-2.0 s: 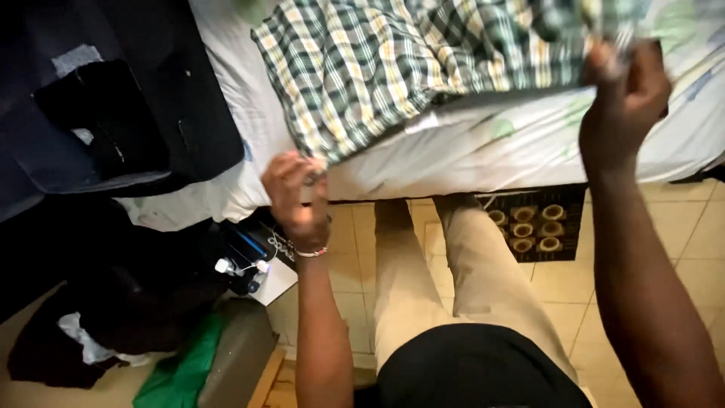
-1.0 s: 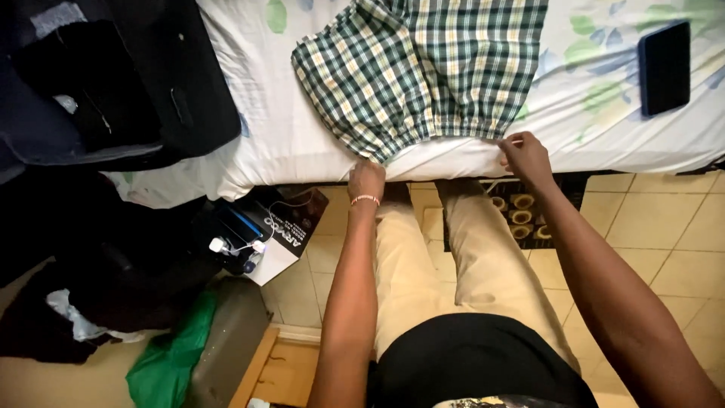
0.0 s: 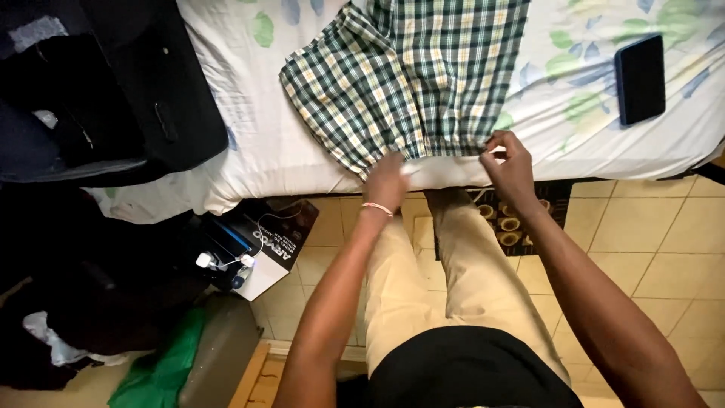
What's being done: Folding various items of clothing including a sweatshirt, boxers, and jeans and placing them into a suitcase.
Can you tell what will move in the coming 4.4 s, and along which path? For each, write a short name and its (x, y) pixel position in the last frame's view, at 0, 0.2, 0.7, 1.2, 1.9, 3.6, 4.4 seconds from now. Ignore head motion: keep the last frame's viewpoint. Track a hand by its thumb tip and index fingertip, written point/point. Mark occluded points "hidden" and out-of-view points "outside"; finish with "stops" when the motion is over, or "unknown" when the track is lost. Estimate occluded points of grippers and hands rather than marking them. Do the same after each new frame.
green plaid boxer shorts: (406, 77) (411, 85) (426, 91) (468, 97) (451, 196) (437, 128) (429, 77)
left hand: (399, 176)/(398, 160) (447, 159)/(479, 129) (480, 163)/(480, 144) (356, 138)/(351, 121) (332, 204)/(331, 214) (336, 128)/(329, 122) (341, 13)/(326, 10)
right hand: (486, 151)/(489, 149) (469, 170)/(475, 158) (501, 164)/(509, 123) (578, 106)/(582, 89) (564, 182)/(571, 175) (484, 47)/(489, 49) unknown

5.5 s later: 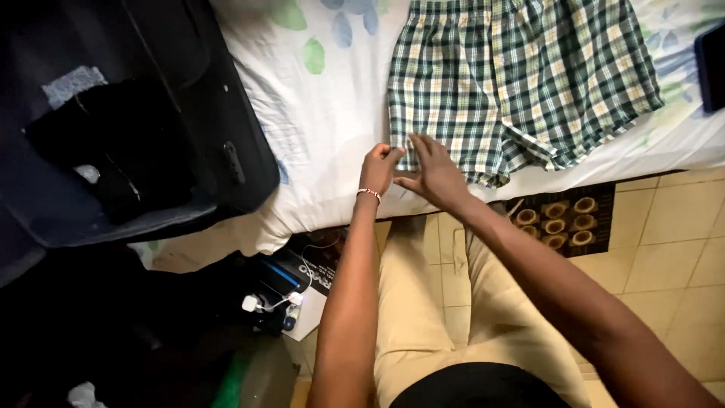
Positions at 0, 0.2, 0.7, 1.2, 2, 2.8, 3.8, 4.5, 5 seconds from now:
green plaid boxer shorts: (510, 85) (512, 84) (530, 73) (605, 67) (608, 75) (599, 71) (649, 67) (557, 109) (549, 114)
left hand: (401, 148)/(395, 155) (405, 130)/(404, 141) (392, 61)/(395, 60) (540, 4)/outside outside outside outside (433, 139)/(442, 126) (444, 131)/(453, 124)
right hand: (401, 177)/(413, 137) (421, 156)/(421, 136) (468, 157)/(461, 138) (593, 132)/(588, 123) (648, 102)/(643, 107) (654, 101)/(657, 103) (697, 113)/(701, 112) (574, 185)/(584, 176) (589, 162)/(586, 158)

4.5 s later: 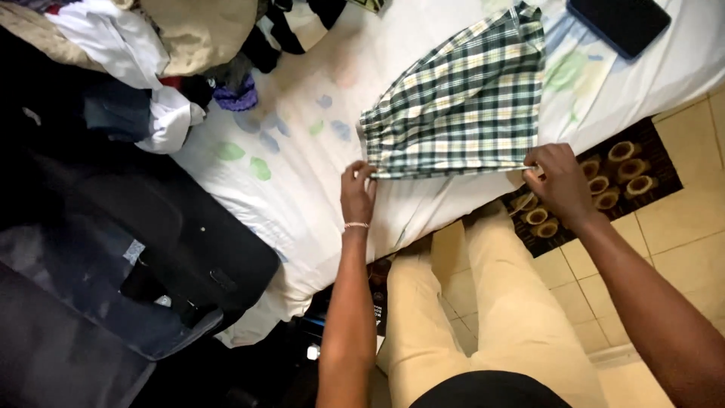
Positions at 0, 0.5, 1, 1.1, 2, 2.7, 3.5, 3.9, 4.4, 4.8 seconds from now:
green plaid boxer shorts: (464, 113) (456, 125) (456, 115) (457, 112) (464, 106) (476, 110) (478, 107) (483, 105) (476, 100) (456, 107)
left hand: (374, 180)/(374, 168) (375, 173)/(378, 166) (413, 115)/(413, 100) (423, 110)/(420, 93) (455, 82)/(431, 63) (495, 17)/(475, 22) (492, 7)/(475, 14) outside/(505, 22) (483, 1)/(478, 32) (425, 85)/(430, 96)
right hand: (525, 171)/(529, 159) (524, 146)/(520, 143) (518, 26)/(515, 24) (508, 20)/(507, 20) outside/(520, 4) (518, 7)/(508, 19) (525, 29)/(526, 41) (535, 15)/(537, 31) (551, 11)/(553, 10) (468, 96)/(465, 73)

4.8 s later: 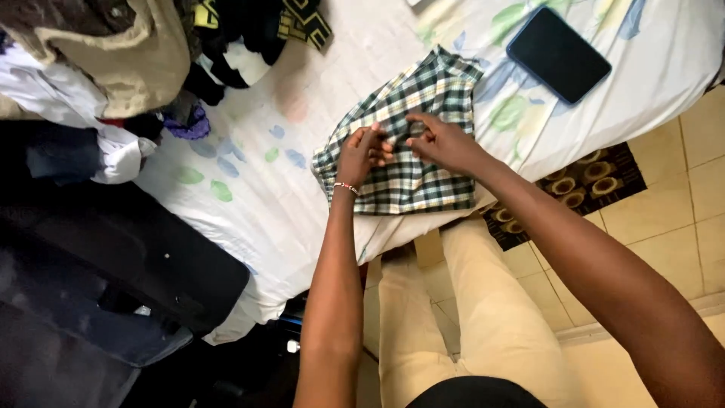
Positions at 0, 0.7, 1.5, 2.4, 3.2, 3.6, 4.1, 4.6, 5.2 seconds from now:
green plaid boxer shorts: (406, 145) (406, 145) (406, 153) (408, 152) (398, 157) (399, 159) (406, 183) (383, 155) (378, 132)
left hand: (374, 125)/(382, 132) (378, 186)/(374, 181) (361, 206)/(360, 200) (357, 197)/(357, 194) (344, 197)/(341, 190) (344, 202)/(343, 195) (353, 239)/(352, 234) (321, 163)/(320, 160) (322, 144)/(318, 146)
right hand: (412, 141)/(412, 116) (449, 171)/(451, 161) (446, 208)/(445, 196) (457, 193)/(451, 183) (461, 187)/(457, 179) (461, 190)/(463, 181) (459, 227)/(459, 216) (432, 118)/(439, 106) (430, 93)/(438, 75)

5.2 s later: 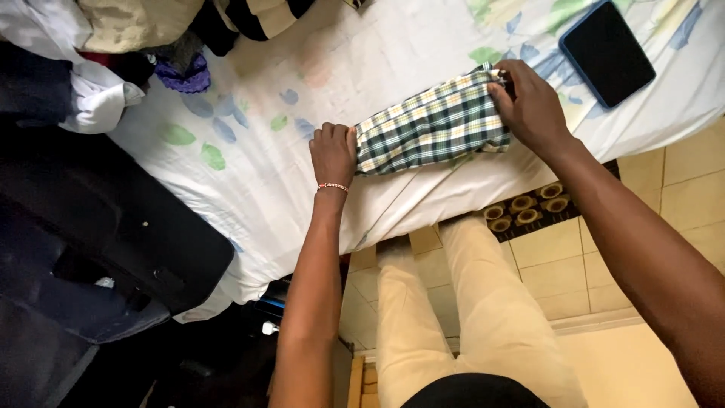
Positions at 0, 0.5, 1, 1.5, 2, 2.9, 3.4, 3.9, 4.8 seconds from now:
green plaid boxer shorts: (428, 125) (403, 122) (403, 122) (420, 114) (415, 109) (453, 118) (463, 124) (443, 121) (396, 193)
left hand: (354, 129)/(347, 131) (391, 134)/(371, 106) (362, 136)/(341, 108) (338, 144)/(327, 151) (345, 146)/(343, 153) (459, 182)/(447, 161) (432, 127)/(419, 122) (446, 160)/(443, 147) (382, 216)/(384, 195)
right hand: (492, 87)/(502, 68) (406, 120)/(410, 82) (468, 97)/(477, 57) (493, 145)/(483, 150) (414, 120)/(406, 113) (476, 132)/(489, 123) (484, 129)/(515, 113) (469, 157)/(457, 157) (400, 217)/(408, 191)

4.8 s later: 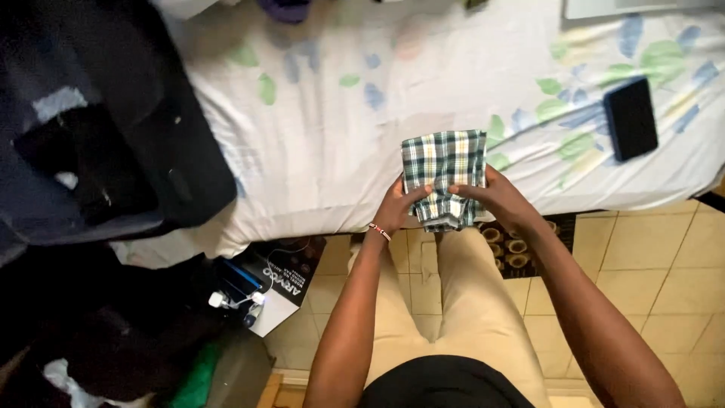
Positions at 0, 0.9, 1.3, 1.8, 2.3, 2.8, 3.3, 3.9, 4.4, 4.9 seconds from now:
green plaid boxer shorts: (444, 172) (242, 261) (201, 246) (174, 250) (125, 236) outside (53, 212) stops
dark blue garment: outside outside outside outside outside outside outside outside (175, 207) (231, 322)
left hand: (428, 188)/(427, 173) (208, 271)/(233, 244) (177, 262)/(174, 246) (130, 239)/(162, 238) (101, 240)/(130, 233) outside (38, 203)/(49, 197) (121, 223)/(139, 219) (140, 212)/(164, 192) (233, 327)/(208, 300)
right hand: (452, 190)/(456, 174) (221, 255)/(217, 254) (179, 254)/(195, 221) (139, 249)/(152, 240) (77, 228)/(96, 225) outside (8, 191)/(12, 184) outside (199, 234)/(209, 235) (368, 308)/(367, 282)

